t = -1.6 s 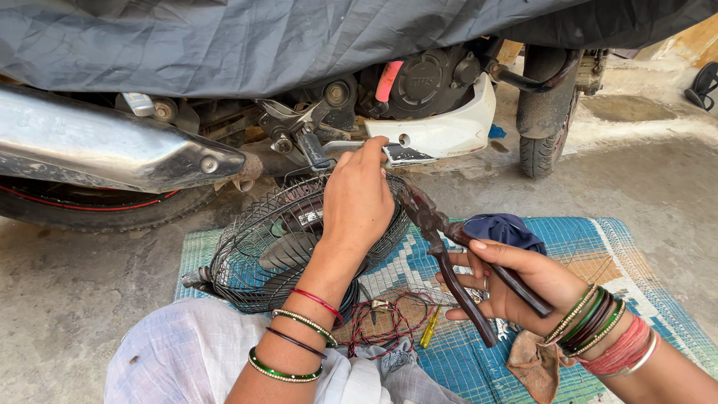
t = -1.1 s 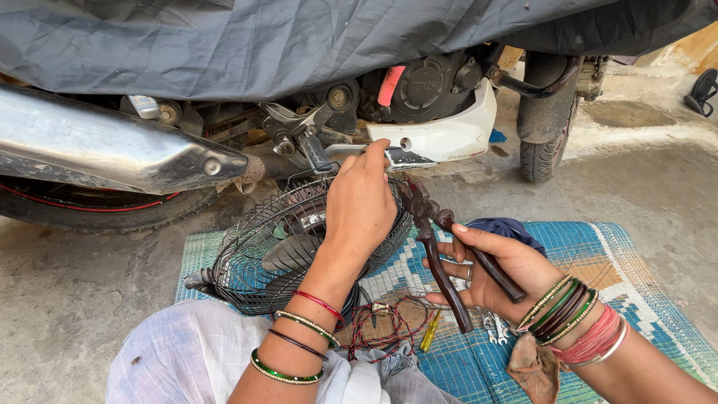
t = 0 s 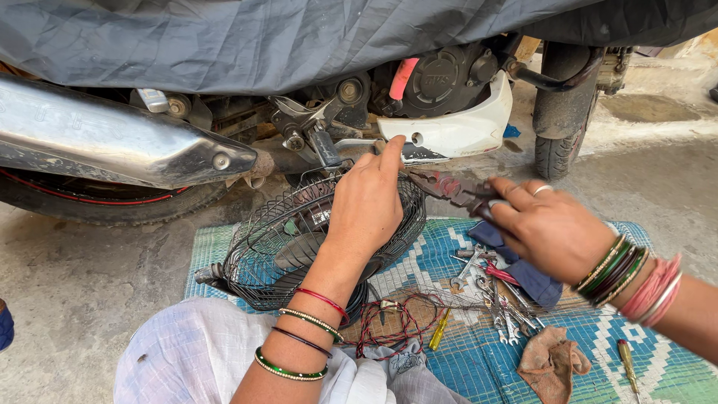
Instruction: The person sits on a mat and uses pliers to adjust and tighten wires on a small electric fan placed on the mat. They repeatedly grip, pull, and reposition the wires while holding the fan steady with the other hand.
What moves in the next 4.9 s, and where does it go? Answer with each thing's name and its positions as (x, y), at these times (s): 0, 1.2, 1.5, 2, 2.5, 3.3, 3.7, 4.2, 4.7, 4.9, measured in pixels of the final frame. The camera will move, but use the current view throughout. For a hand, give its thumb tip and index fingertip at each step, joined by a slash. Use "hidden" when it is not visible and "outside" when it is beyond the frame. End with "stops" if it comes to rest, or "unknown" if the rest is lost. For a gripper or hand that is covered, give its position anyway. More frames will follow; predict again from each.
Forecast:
pliers with dark brown handles: (477, 202) (476, 257) (460, 238) (467, 240) (469, 226) (480, 247) (474, 242) (469, 241) (472, 242) (475, 241)
left hand: (387, 180)/(398, 135) (406, 174)/(407, 141) (437, 211)/(428, 204) (463, 216)/(461, 230) (487, 215)/(466, 224) (472, 230)/(450, 237) (482, 237)/(445, 227) (466, 253)/(436, 225) (473, 257)/(444, 227) (474, 255)/(444, 228)
right hand: (504, 233)/(494, 208) (482, 283)/(476, 276) (464, 249)/(459, 242) (485, 259)/(466, 252) (478, 284)/(478, 249) (500, 283)/(479, 264) (500, 295)/(488, 280) (508, 295)/(498, 286) (511, 299)/(502, 291) (520, 300)/(499, 286)

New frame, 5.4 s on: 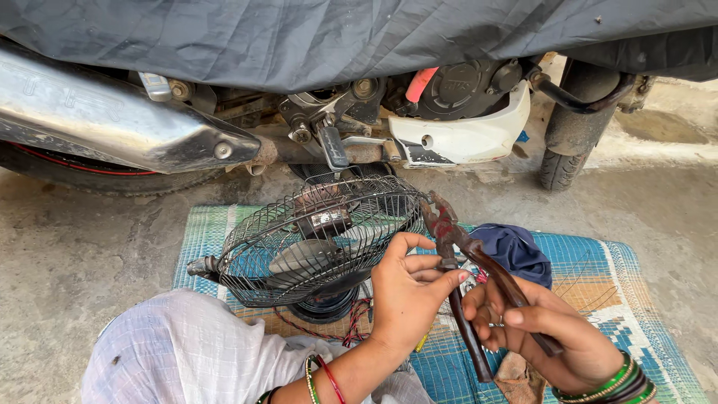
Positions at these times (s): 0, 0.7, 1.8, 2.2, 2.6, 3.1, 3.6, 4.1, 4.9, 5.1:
pliers with dark brown handles: (469, 269) (462, 264) (495, 232) (503, 205) (503, 230) (494, 245) (477, 261) (468, 284) (465, 267) (463, 261)
left hand: (462, 274)/(434, 247) (456, 266)/(431, 244) (400, 231)/(408, 194) (400, 235)/(406, 194) (401, 233)/(407, 199) (404, 235)/(409, 211) (405, 238)/(408, 214) (408, 232)/(407, 220) (411, 240)/(408, 223) (412, 239)/(408, 223)
right hand: (510, 312)/(483, 302) (484, 299)/(461, 264) (549, 290)/(508, 212) (576, 214)/(499, 196) (539, 268)/(535, 203) (530, 274)/(529, 232) (494, 308)/(510, 272) (499, 336)/(481, 294) (504, 305)/(465, 259) (504, 297)/(465, 258)

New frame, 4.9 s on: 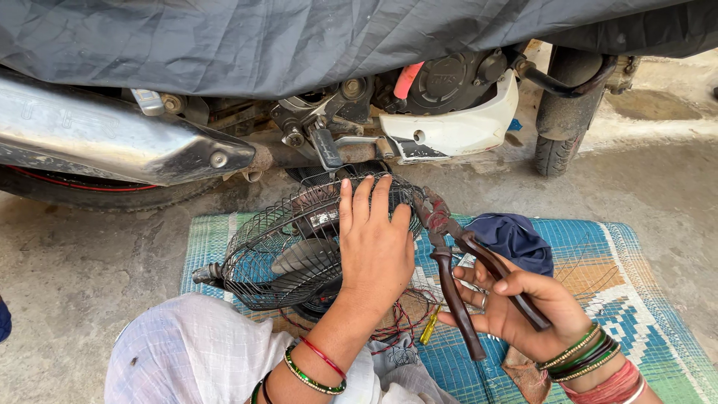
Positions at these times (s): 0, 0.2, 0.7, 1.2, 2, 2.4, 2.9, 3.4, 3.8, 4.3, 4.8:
pliers with dark brown handles: (460, 254) (458, 248) (463, 253) (482, 227) (502, 221) (495, 247) (461, 269) (456, 255) (462, 252) (480, 235) (487, 210)
right hand: (499, 287)/(460, 246) (499, 280)/(460, 245) (490, 264)/(467, 263) (503, 269)/(496, 236) (549, 255)/(541, 239) (503, 292)/(503, 274) (480, 303)/(463, 287) (473, 277)/(452, 257) (472, 275)/(458, 266) (476, 276)/(493, 226) (526, 250)/(487, 208)

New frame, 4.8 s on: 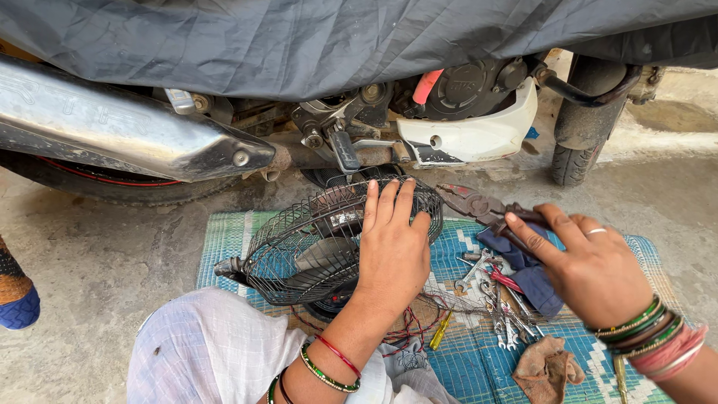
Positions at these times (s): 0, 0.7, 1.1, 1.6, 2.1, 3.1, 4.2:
pliers with dark brown handles: (505, 218) (506, 251) (506, 269) (490, 292) (486, 306) (488, 283) (463, 272)
left hand: (421, 236)/(421, 225) (423, 236)/(419, 220) (427, 224)/(427, 191) (444, 201)/(427, 192) (440, 178)/(423, 178) (443, 190)/(445, 175) (430, 209)/(426, 176)
right hand: (544, 260)/(505, 215) (513, 293)/(515, 239) (502, 320)/(514, 291) (488, 338)/(496, 315) (485, 351)/(491, 326) (484, 318)/(484, 298) (457, 303)/(465, 283)

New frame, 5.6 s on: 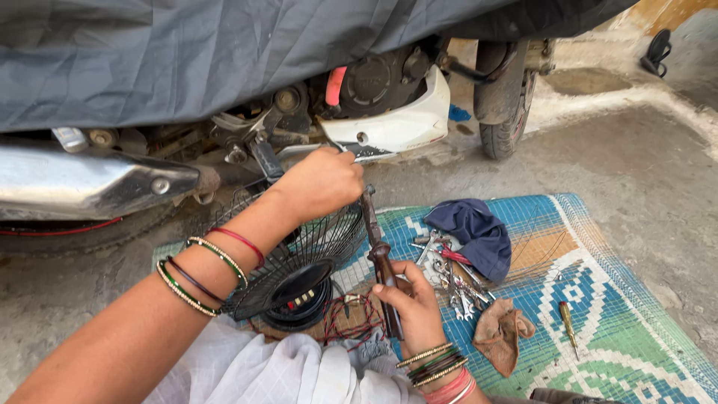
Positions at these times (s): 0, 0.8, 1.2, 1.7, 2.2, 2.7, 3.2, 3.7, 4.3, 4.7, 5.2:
pliers with dark brown handles: (380, 258) (386, 239) (380, 239) (381, 230) (389, 225) (395, 216) (396, 202) (400, 221) (402, 249) (392, 245) (380, 247)
left hand: (345, 189)/(340, 190) (326, 173)/(332, 171) (330, 174)/(334, 173) (335, 174)/(333, 175) (331, 174)/(335, 171) (332, 188)/(344, 185) (340, 186)/(342, 187) (327, 182)/(329, 182) (335, 202)/(341, 162) (332, 196)/(336, 161) (333, 197)/(332, 182)
right hand: (377, 288)/(382, 273) (390, 275)/(395, 250) (386, 277)/(391, 255) (399, 270)/(397, 247) (416, 263)/(403, 213) (428, 251)/(398, 205) (432, 229)/(398, 192) (429, 260)/(411, 212) (426, 280)/(407, 243) (425, 279)/(401, 240) (418, 275)/(388, 239)

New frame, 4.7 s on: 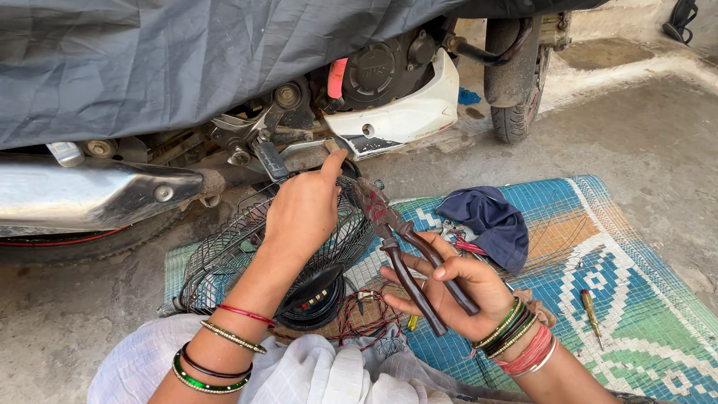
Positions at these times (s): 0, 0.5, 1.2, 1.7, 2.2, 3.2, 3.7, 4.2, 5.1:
left hand: (336, 192)/(339, 154) (338, 193)/(336, 177) (334, 194)/(338, 175) (335, 199)/(335, 186) (335, 199)/(334, 192) (343, 198)/(331, 197) (339, 194)/(330, 196) (335, 195)/(328, 201) (333, 198)/(327, 202)
right hand: (437, 278)/(411, 236) (430, 273)/(397, 236) (434, 246)/(392, 221) (438, 242)/(406, 214) (423, 264)/(407, 217) (420, 267)/(409, 252) (428, 271)/(402, 246) (416, 266)/(397, 235) (406, 273)/(390, 246)

